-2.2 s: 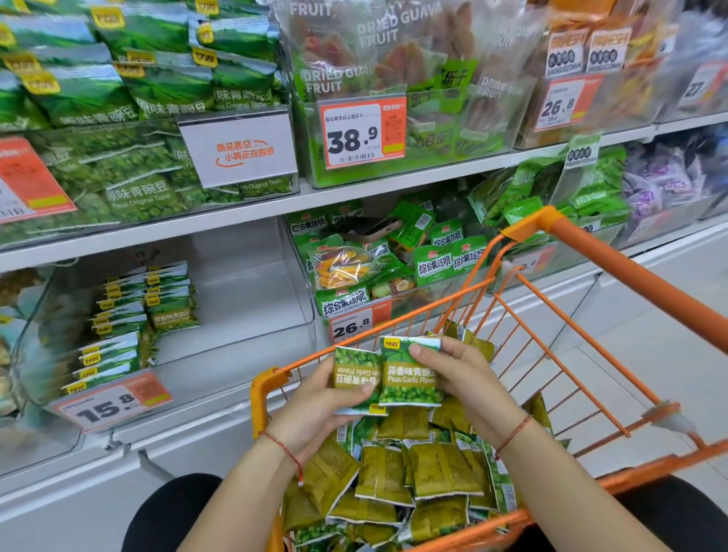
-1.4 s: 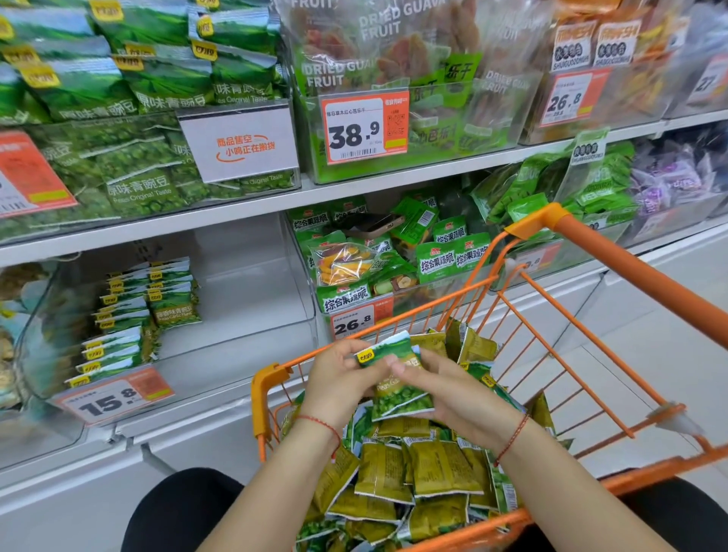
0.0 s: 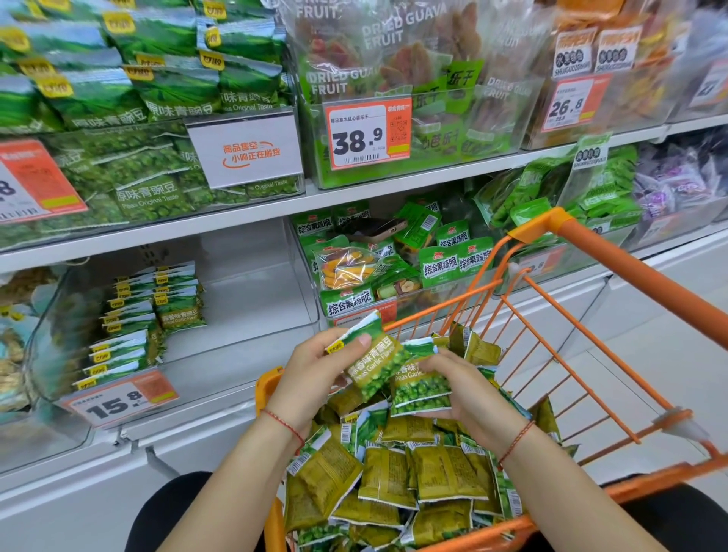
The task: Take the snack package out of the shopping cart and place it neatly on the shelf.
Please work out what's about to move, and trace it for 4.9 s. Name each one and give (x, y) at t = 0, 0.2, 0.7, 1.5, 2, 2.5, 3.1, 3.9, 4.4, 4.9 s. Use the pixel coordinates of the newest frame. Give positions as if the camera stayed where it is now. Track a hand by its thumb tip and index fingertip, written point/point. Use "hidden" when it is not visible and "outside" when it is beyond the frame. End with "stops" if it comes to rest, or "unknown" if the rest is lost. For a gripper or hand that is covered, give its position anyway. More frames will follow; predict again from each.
green garlic pea snack packet: (369, 354) (402, 379) (406, 363) (406, 361) (373, 366) (203, 333) (191, 330) (183, 330) (180, 336) (177, 337)
green garlic pea snack packet: (420, 379) (417, 410) hidden hidden hidden hidden hidden hidden hidden hidden
left hand: (378, 338)/(371, 334) (397, 345)/(390, 339) (393, 333)/(371, 330) (395, 339)/(394, 327) (360, 328)/(353, 337) (181, 300)/(177, 315) (145, 339)/(134, 346) (142, 342)/(139, 348) (141, 343)/(142, 355) (140, 345)/(144, 360)
right hand: (416, 361)/(425, 346) (415, 356)/(396, 355) (412, 341)/(426, 324) (403, 348)/(410, 314) (365, 376)/(376, 326) (186, 361)/(199, 318) (177, 345)/(190, 320) (172, 340)/(183, 331) (161, 336)/(187, 329) (175, 333)/(188, 333)

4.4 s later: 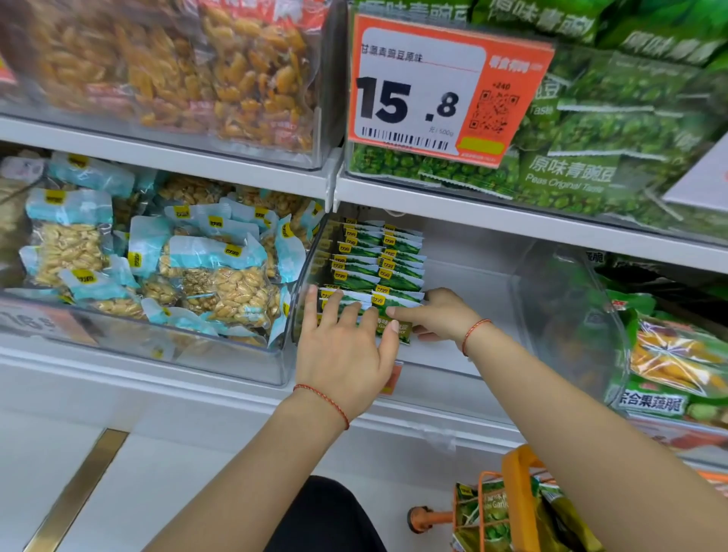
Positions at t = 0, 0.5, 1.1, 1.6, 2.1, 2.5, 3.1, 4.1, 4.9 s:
green garlic pea snack packet: hidden hidden hidden hidden outside (678, 524) outside (657, 546) outside
left hand: (387, 322)/(365, 324) (384, 323)/(364, 330) (410, 332)/(390, 319) outside outside (697, 529)/(683, 501) outside/(715, 533) outside/(595, 456) outside/(614, 450)
right hand: (383, 309)/(400, 310) (392, 310)/(409, 320) (540, 354)/(528, 359) outside outside outside outside outside outside

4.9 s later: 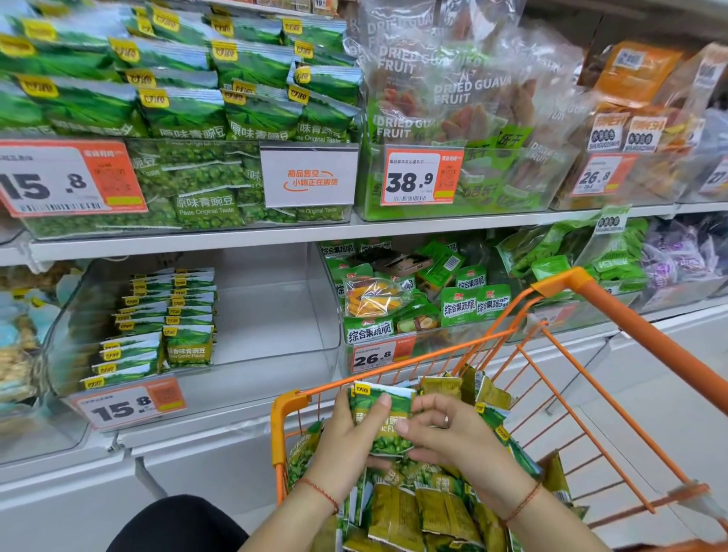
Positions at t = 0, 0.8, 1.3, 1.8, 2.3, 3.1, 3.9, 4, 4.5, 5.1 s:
green garlic pea snack packet: (381, 419) (333, 386) (186, 345) (194, 355) (184, 356) (181, 365) stops
green garlic pea snack packet: hidden hidden hidden hidden hidden hidden hidden hidden (443, 488) (395, 398)
left hand: (386, 390)/(346, 372) (341, 356)/(329, 360) (151, 314)/(163, 297) (157, 368)/(133, 341) (151, 365)/(134, 345) (143, 362)/(132, 349) (400, 457)/(424, 425) (425, 517)/(458, 473) (440, 485)/(442, 479) (389, 383)/(383, 390)
right hand: (394, 428)/(402, 411) (345, 393)/(351, 373) (181, 358)/(190, 342) (184, 372)/(202, 357) (173, 368)/(185, 360) (216, 334)/(226, 342) (496, 439)/(476, 419) (518, 433)/(485, 393) (467, 509)/(484, 475) (507, 461)/(491, 434)

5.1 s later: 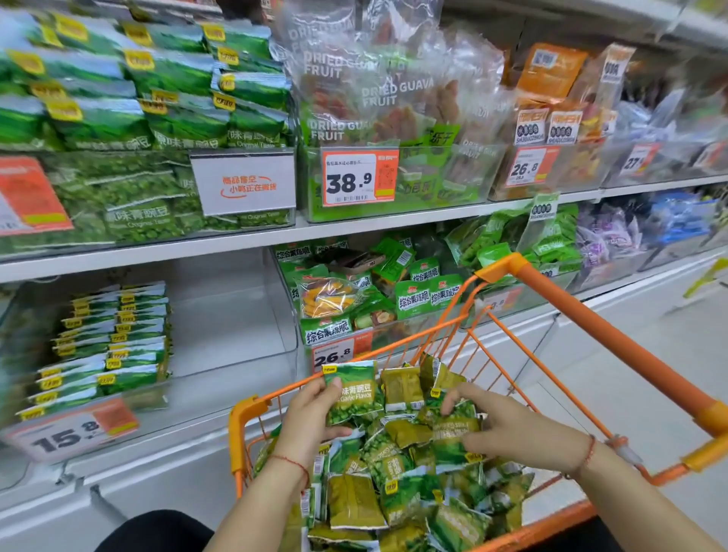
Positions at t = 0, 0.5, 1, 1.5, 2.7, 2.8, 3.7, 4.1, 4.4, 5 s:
green garlic pea snack packet: (351, 390) (353, 385) (370, 404) (348, 382) (353, 391) (354, 391) (228, 366) (119, 348) (131, 357) (125, 367)
green garlic pea snack packet: (454, 432) (401, 413) (421, 398) (408, 388) (380, 392) (382, 389) (265, 360) hidden hidden hidden
left hand: (345, 377)/(339, 384) (358, 375)/(357, 377) (372, 395)/(375, 399) (345, 377)/(354, 373) (347, 372)/(359, 376) (344, 368)/(345, 362) (217, 350)/(238, 365) (114, 337)/(127, 338) (88, 334)/(85, 373) (72, 395)/(62, 406)
right hand: (457, 436)/(441, 413) (399, 409)/(405, 385) (413, 401)/(394, 366) (405, 400)/(408, 366) (376, 378)/(381, 395) (373, 370)/(380, 390) (235, 380)/(236, 356) (121, 368)/(121, 333) (127, 365)/(127, 350) (132, 376)/(127, 360)

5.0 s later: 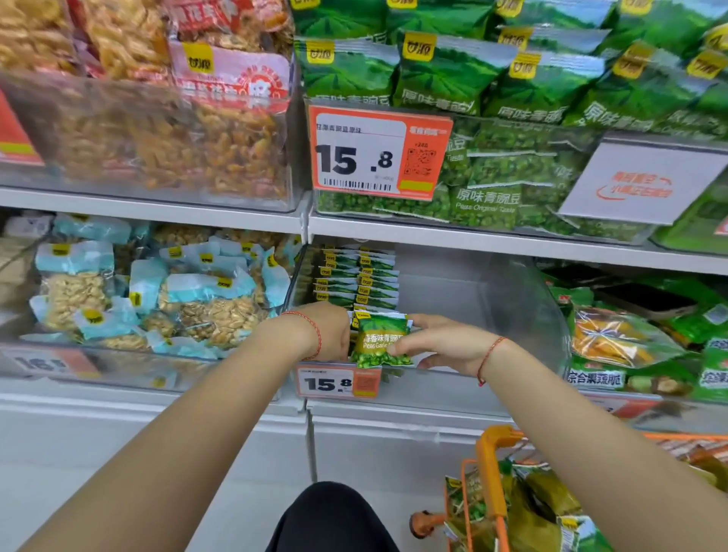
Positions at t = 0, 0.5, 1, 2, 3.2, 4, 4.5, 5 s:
green garlic pea snack packet: (381, 339) (384, 346) (387, 352) (381, 358) hidden (383, 371) stops
green garlic pea snack packet: hidden hidden hidden hidden hidden (611, 496) (634, 483) (628, 484)
green garlic pea snack packet: hidden hidden hidden hidden hidden (658, 547) outside outside
left hand: (335, 347)/(330, 356) (349, 322)/(353, 325) (384, 346)/(380, 333) (363, 354)/(373, 348) (454, 363)/(466, 356) (621, 507)/(610, 465) (656, 493)/(626, 459) (675, 542)/(628, 481)
right hand: (387, 351)/(383, 332) (381, 362)/(381, 332) (389, 350)/(388, 345) (389, 325)/(391, 333) (623, 436)/(589, 426) outside/(646, 507) outside (718, 518)/outside

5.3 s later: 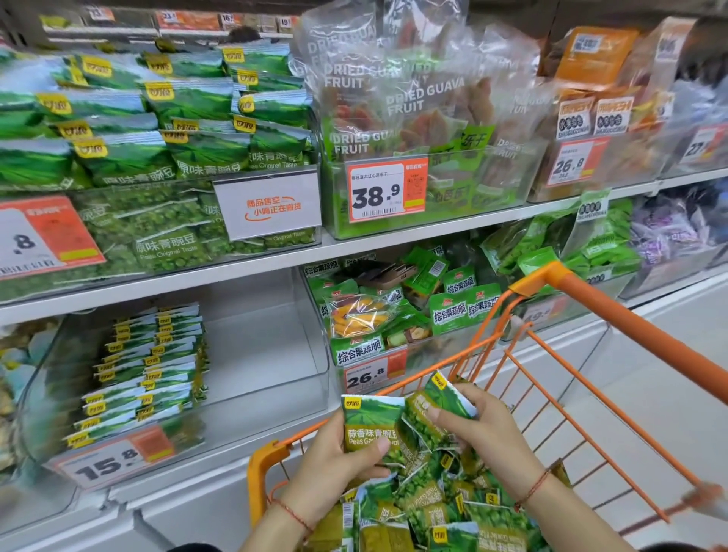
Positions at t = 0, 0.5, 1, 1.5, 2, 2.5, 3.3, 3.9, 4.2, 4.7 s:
green garlic pea snack packet: (374, 429) (373, 421) (442, 408) (455, 413) (444, 422) hidden hidden hidden hidden hidden
green garlic pea snack packet: (439, 410) (405, 409) hidden hidden hidden hidden hidden hidden hidden hidden
green garlic pea snack packet: hidden hidden hidden (401, 520) (411, 430) (359, 405) (197, 362) (228, 323) (227, 315) (222, 315)
left hand: (389, 450)/(379, 414) (393, 431)/(382, 400) (391, 439)/(403, 413) (403, 508)/(418, 502) (419, 420)/(407, 411) (351, 382)/(344, 359) (160, 354)/(152, 332) (162, 365)/(144, 356) (152, 365)/(149, 359) (159, 365)/(152, 364)
right hand: (426, 411)/(429, 399) (403, 407)/(395, 412) (440, 391)/(440, 393) (455, 390)/(454, 387) (436, 410)/(442, 387) (378, 388)/(366, 389) (182, 368)/(179, 372) (212, 333)/(225, 327) (216, 325)/(232, 316) (212, 327)/(223, 327)

